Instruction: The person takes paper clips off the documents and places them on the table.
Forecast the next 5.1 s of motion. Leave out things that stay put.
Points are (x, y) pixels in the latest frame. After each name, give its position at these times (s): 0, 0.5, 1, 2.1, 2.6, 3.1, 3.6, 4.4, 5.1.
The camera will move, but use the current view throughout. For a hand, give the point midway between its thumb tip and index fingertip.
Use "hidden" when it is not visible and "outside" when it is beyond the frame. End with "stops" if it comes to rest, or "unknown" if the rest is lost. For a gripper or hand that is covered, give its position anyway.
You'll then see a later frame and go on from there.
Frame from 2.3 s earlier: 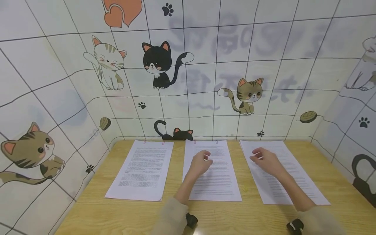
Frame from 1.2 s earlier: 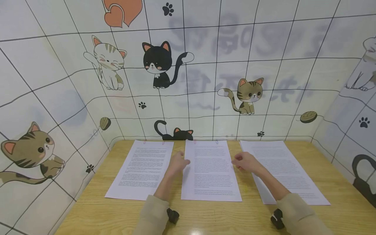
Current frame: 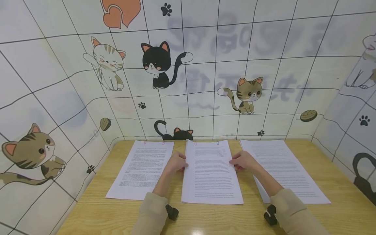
white printed document: (210, 170) (210, 168) (212, 164) (209, 160) (207, 158) (208, 162) (209, 165) (205, 169) (204, 171)
blue paper clip: (218, 143) (216, 134) (219, 127) (224, 120) (227, 118) (232, 125) (239, 136) (243, 143) (248, 141)
pink paper clip: (195, 143) (194, 140) (193, 129) (193, 120) (192, 117) (192, 124) (197, 129) (202, 136) (199, 138)
left hand: (189, 162) (188, 163) (189, 160) (188, 153) (186, 154) (184, 156) (186, 158) (185, 158) (183, 157)
right hand: (234, 162) (232, 159) (234, 155) (235, 154) (236, 153) (239, 144) (246, 142) (248, 145) (255, 141)

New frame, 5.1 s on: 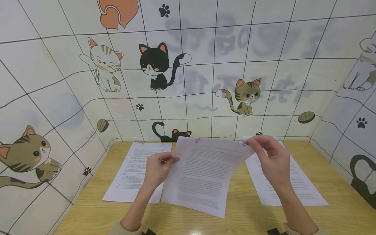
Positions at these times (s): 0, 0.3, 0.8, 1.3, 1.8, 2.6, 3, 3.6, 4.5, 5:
white printed document: (201, 173) (202, 169) (199, 165) (199, 163) (200, 162) (201, 163) (200, 163) (199, 163) (197, 164) (197, 166)
blue paper clip: (246, 143) (253, 140) (247, 145) (242, 160) (240, 176) (241, 182) stops
pink paper clip: (197, 140) (191, 132) (186, 129) (184, 127) (184, 126) (185, 126) (185, 126) (185, 126) (187, 129) (191, 132)
right hand: (253, 143) (259, 140) (253, 144) (244, 160) (242, 173) (244, 182) (244, 179) (244, 164) (242, 137) (232, 135)

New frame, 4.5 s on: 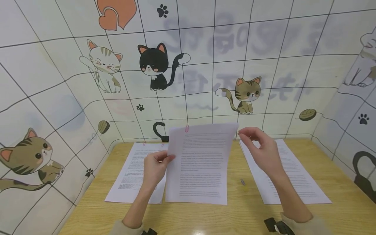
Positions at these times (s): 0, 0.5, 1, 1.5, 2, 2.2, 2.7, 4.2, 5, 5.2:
white printed document: (198, 163) (197, 165) (197, 169) (195, 173) (195, 174) (194, 175) (195, 175) (196, 170) (196, 165) (196, 164)
pink paper clip: (187, 129) (191, 132) (198, 137) (201, 141) (203, 145) (203, 145) (213, 138) (234, 148) (238, 161) (240, 165)
right hand: (243, 136) (232, 134) (220, 137) (209, 141) (208, 144) (209, 144) (219, 137) (237, 147) (241, 160) (243, 164)

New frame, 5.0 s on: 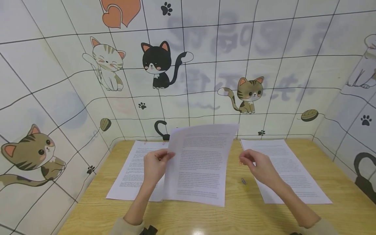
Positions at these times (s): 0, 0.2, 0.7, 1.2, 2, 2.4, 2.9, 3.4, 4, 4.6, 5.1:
white printed document: (197, 164) (197, 163) (198, 162) (197, 161) (198, 159) (199, 159) (200, 158) (204, 159) (205, 159) (206, 161) (205, 165)
pink paper clip: (240, 161) (242, 165) (246, 175) (249, 181) stops
left hand: (176, 153) (176, 153) (176, 153) (175, 153) (175, 153) (176, 153) (176, 154) (180, 157) (181, 160) (182, 158) (184, 159)
right hand: (243, 160) (245, 163) (249, 174) (250, 179) (247, 165) (241, 154) (233, 160) (236, 158) (235, 157) (233, 157) (232, 160)

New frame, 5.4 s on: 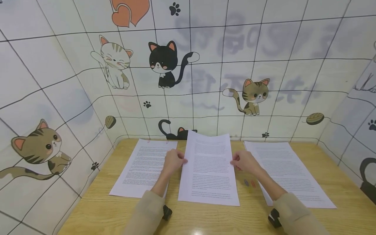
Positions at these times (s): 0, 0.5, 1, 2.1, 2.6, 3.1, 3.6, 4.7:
left hand: (188, 160) (188, 162) (188, 164) (169, 160) (159, 161) (147, 161) (135, 163) (128, 170)
right hand: (234, 163) (234, 166) (235, 165) (217, 157) (198, 163) (182, 169) (175, 169) (171, 172)

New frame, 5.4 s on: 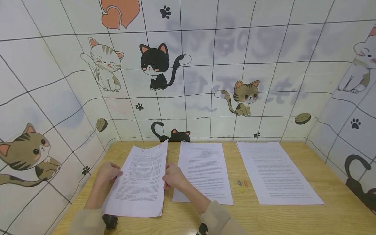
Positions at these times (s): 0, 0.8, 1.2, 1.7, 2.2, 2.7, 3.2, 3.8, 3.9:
printed document with two pink clips: (140, 179) (147, 170) (151, 167) (159, 163) (170, 161) (185, 161) (199, 162) (204, 166) (205, 168)
left hand: (121, 172) (125, 167) (133, 163) (140, 159) (150, 158) (164, 160) (177, 162) (181, 164) (182, 165)
right hand: (166, 174) (173, 168) (178, 166) (187, 164) (200, 162) (215, 161) (227, 163) (230, 155) (233, 152)

